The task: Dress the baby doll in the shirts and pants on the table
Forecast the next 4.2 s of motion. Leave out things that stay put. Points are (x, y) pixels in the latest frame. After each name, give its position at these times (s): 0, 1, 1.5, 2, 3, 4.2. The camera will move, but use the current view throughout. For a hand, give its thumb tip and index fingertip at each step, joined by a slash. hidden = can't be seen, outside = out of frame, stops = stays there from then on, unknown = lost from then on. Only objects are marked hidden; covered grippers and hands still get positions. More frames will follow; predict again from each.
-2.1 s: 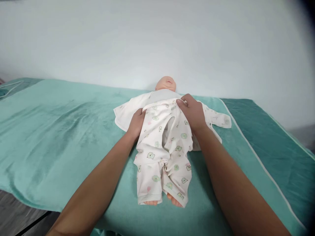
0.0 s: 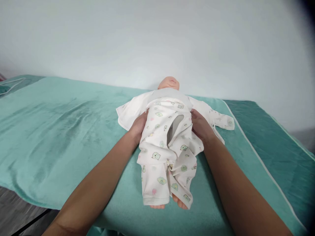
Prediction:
white patterned baby pants: (168, 149) (169, 150) (169, 150) (168, 154) (169, 149) (168, 140)
left hand: (154, 110)/(157, 112) (151, 107)/(152, 106) (149, 100)/(148, 102) (158, 102)/(155, 103) (160, 93)/(154, 97) (151, 106)/(155, 98)
right hand: (183, 118)/(185, 110) (187, 111)/(187, 109) (184, 105)/(184, 110) (180, 106)/(183, 106) (177, 97)/(182, 101) (180, 109)/(176, 98)

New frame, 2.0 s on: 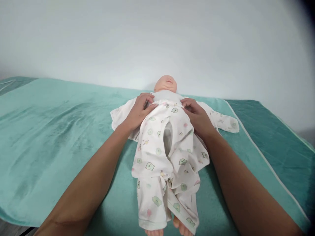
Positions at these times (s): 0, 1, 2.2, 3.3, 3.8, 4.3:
white patterned baby pants: (167, 163) (168, 155) (167, 144) (171, 145) stops
left hand: (156, 104)/(152, 105) (158, 94)/(151, 98) (148, 108)/(153, 100) (159, 115)/(160, 115) (158, 118)/(158, 119) (160, 121)/(159, 116)
right hand: (180, 108)/(183, 108) (177, 98)/(181, 102) (180, 111)/(175, 100) unknown

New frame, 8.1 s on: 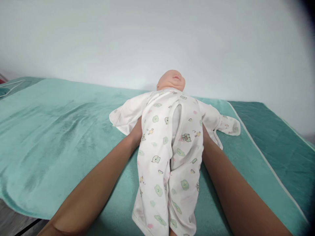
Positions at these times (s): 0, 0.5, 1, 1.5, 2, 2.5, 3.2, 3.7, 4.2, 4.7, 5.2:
white patterned baby pants: (170, 157) (167, 157) (171, 151) (165, 146) (164, 152) (163, 158) (165, 156) (167, 166) (168, 158) (169, 145) (169, 152)
white long-sleeved baby shirt: (207, 115) (208, 115) (205, 112) (203, 120) stops
baby doll: (171, 81) (170, 82) (166, 84) stops
right hand: (184, 115)/(184, 118) (185, 116)/(186, 118) (191, 107)/(181, 112) (190, 121)/(188, 114) (167, 221)/(159, 208) (169, 227)/(164, 235) (185, 210)/(183, 202) outside (176, 94)/(173, 92) (172, 95)/(176, 100) (174, 94)/(175, 96)

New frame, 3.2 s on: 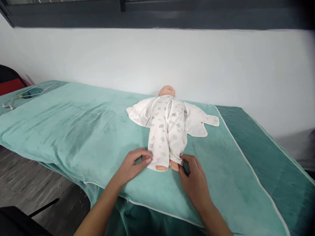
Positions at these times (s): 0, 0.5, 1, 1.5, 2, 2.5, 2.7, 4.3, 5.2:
white patterned baby pants: (168, 131) (170, 133) (170, 133) (170, 124) (170, 132) (169, 134) (169, 134) (171, 130) (169, 134)
left hand: (150, 158)/(152, 158) (146, 152)/(148, 156) (155, 102)/(158, 100) (161, 99)/(158, 102) (155, 100)/(157, 99) (152, 121)/(153, 116) (154, 130)/(157, 126) unknown
right hand: (180, 164)/(179, 159) (190, 174)/(187, 179) (175, 96)/(173, 95) (172, 97)/(175, 101) (174, 97)/(174, 98) (180, 125)/(178, 118) (181, 132)/(177, 128) (175, 134)/(172, 128) (181, 138)/(182, 143)

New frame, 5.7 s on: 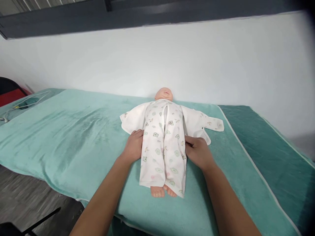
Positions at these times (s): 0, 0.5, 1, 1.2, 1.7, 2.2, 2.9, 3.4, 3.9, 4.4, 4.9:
white long-sleeved baby shirt: (192, 122) (193, 122) (192, 122) (181, 118) (180, 119) (174, 118) (166, 112) (163, 113) (161, 119) (164, 119) (166, 122)
left hand: (148, 141)/(146, 145) (146, 138)/(147, 144) (138, 135)/(144, 137) (139, 135)/(144, 137) (136, 132)/(140, 131) (128, 126)/(126, 121) (138, 112)/(140, 113) (169, 130)/(172, 128) (150, 121)/(151, 128) (154, 110)/(156, 113) (164, 98)/(166, 104)
right hand: (185, 145)/(183, 150) (202, 134)/(204, 129) (196, 128)/(199, 129) (186, 135)/(187, 136) (176, 143)/(178, 139) (174, 137)/(175, 142) (165, 107)/(165, 106) (166, 105)/(165, 102) (164, 102)/(165, 104) (172, 102)/(174, 105) (172, 103)/(173, 107)

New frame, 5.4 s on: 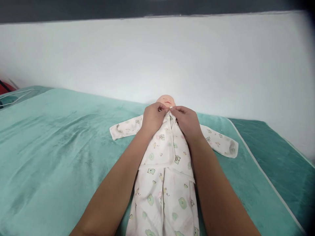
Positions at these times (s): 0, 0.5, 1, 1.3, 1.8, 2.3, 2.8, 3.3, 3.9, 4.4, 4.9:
left hand: (167, 109)/(167, 110) (167, 110)/(167, 110) (164, 113)/(168, 110) (163, 113)/(170, 113) (163, 119)/(168, 116) (164, 127)/(171, 120) (165, 127)/(173, 121) (164, 128)/(174, 122) (164, 127)/(172, 120) (164, 121)/(173, 117) (168, 121)/(172, 119)
right hand: (171, 109)/(169, 111) (172, 111)/(168, 111) (169, 117)/(168, 113) (172, 117)/(171, 116) (171, 126)/(168, 118) (171, 128)/(172, 125) (175, 122)/(174, 124) (175, 121)/(174, 121) (173, 123)/(173, 124) stops

